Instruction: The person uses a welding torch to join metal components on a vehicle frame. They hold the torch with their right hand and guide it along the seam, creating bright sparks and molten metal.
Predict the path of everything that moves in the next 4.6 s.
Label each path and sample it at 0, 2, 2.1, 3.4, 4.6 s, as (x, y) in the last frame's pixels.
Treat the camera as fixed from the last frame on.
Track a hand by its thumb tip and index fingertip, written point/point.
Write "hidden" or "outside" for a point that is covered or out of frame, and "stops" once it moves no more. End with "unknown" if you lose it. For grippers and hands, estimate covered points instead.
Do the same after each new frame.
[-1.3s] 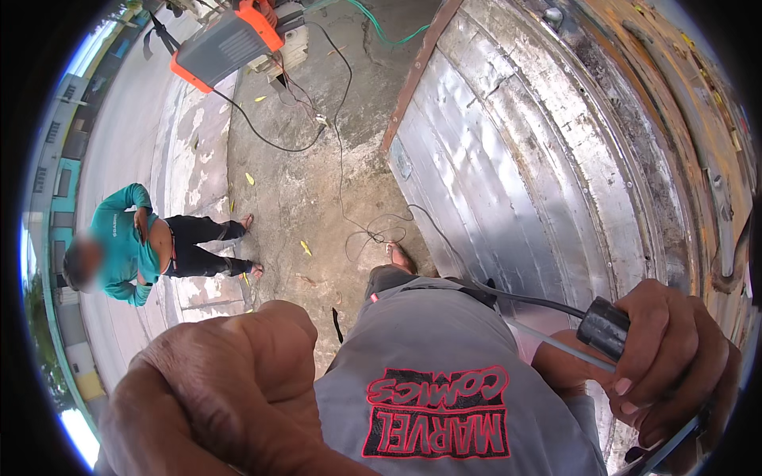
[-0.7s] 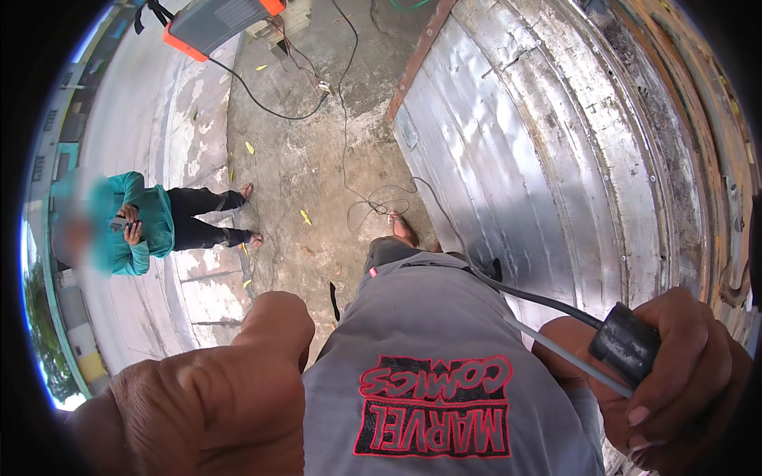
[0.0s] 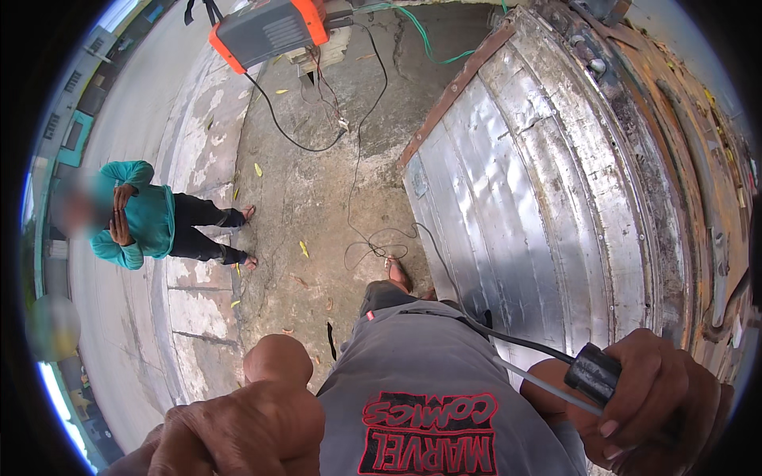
black welding electrode holder: (610, 381) (497, 197) (496, 198) (505, 236) (663, 94)
thin gray welding rod: (560, 394) (415, 142) (418, 148) (409, 147) (643, 27)

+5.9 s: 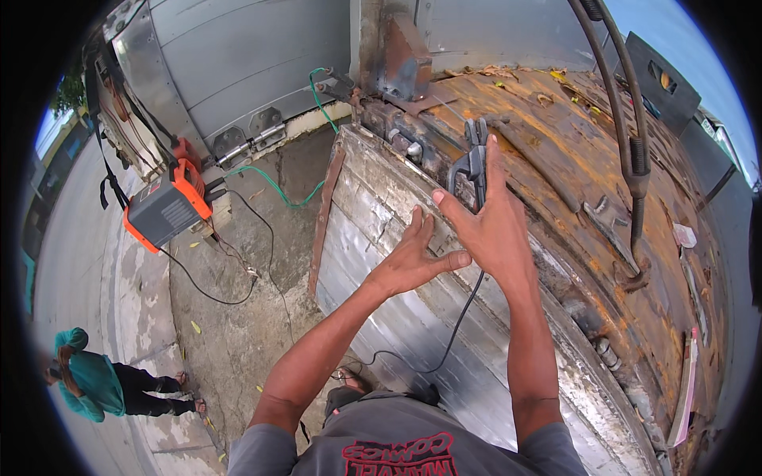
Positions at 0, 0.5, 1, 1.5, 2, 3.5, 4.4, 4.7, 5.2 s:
left hand: (470, 264)/(423, 218) (466, 274)/(426, 215) (457, 278)/(426, 215) (467, 264)/(424, 216) (466, 267)/(430, 211) unknown
right hand: (440, 198)/(496, 150) (441, 210)/(497, 156) (444, 199)/(500, 144) (437, 206)/(493, 153) (433, 208)/(489, 150) (439, 191)/(493, 138) (436, 198)/(491, 146) (434, 199)/(489, 146) (432, 195)/(487, 136)

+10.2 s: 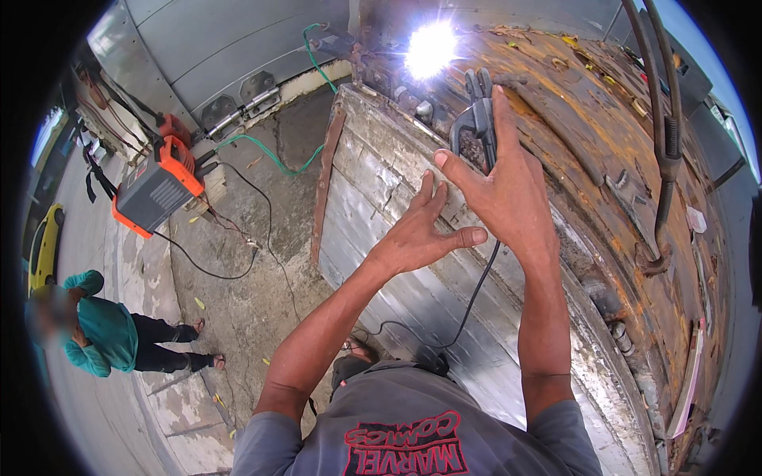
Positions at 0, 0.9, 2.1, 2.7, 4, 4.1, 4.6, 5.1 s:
black welding electrode holder: (481, 117) (479, 116) (497, 114) (483, 116) (477, 115) stops

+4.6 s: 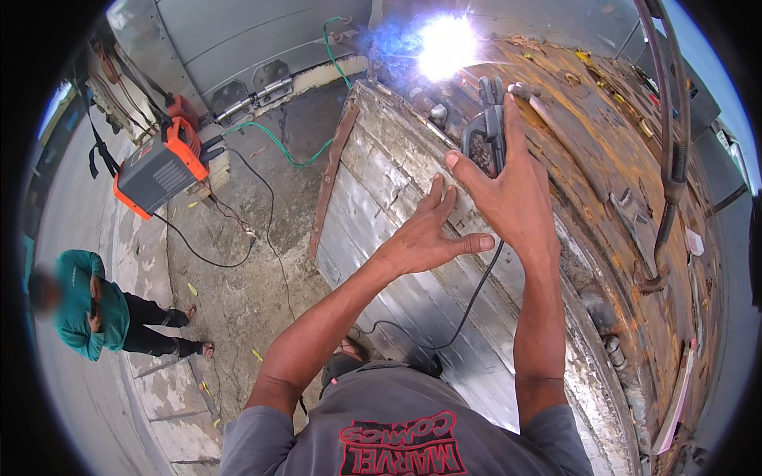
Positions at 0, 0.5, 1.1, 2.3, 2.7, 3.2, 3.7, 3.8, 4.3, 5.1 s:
black welding electrode holder: (493, 123) (492, 122) (491, 121) (494, 130) (482, 120) (499, 130) (498, 118) (498, 118) (518, 129) (507, 177)
thin gray welding rod: (469, 73) (468, 72) (469, 74) (472, 75) (463, 68) (463, 76) (459, 72) (460, 72) (492, 71) (519, 91)
right hand: (452, 160)/(510, 107) (452, 160)/(510, 109) (452, 160)/(510, 111) (456, 163)/(517, 115) (445, 158)/(506, 107) (473, 141)/(513, 98) (472, 133)/(510, 92) (472, 133)/(511, 92) (470, 151)/(533, 117) (441, 192)/(539, 163)

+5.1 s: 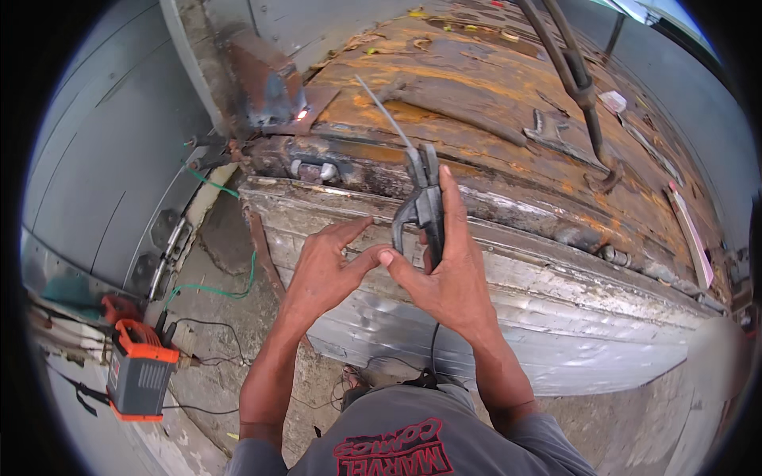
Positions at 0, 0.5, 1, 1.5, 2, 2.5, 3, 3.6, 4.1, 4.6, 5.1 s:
black welding electrode holder: (426, 202) (376, 239) (398, 255) (396, 229) (345, 211) (332, 204) (374, 202) (341, 201) (342, 197) (337, 192) (333, 186)
thin gray welding rod: (383, 111) (374, 140) (398, 144) (338, 116) (295, 138) (287, 139) (324, 139) (294, 146) (293, 144) (289, 143) (284, 143)
left hand: (379, 254)/(365, 220) (323, 252)/(360, 257) (367, 265)/(378, 270) (337, 254)/(377, 258) (311, 238)/(326, 209) (300, 228)/(326, 213) (304, 233)/(324, 217) (309, 229)/(327, 217) (308, 228)/(327, 221) (305, 226)/(333, 227) (337, 301)/(340, 292)
right hand: (378, 259)/(446, 166) (337, 294)/(419, 216) (356, 311)/(428, 252) (333, 291)/(423, 218) (303, 263)/(377, 203) (296, 256)/(364, 194) (339, 232)/(394, 206) (312, 256)/(366, 182) (312, 255)/(366, 178) (309, 251)/(360, 178) (310, 249)/(360, 171)

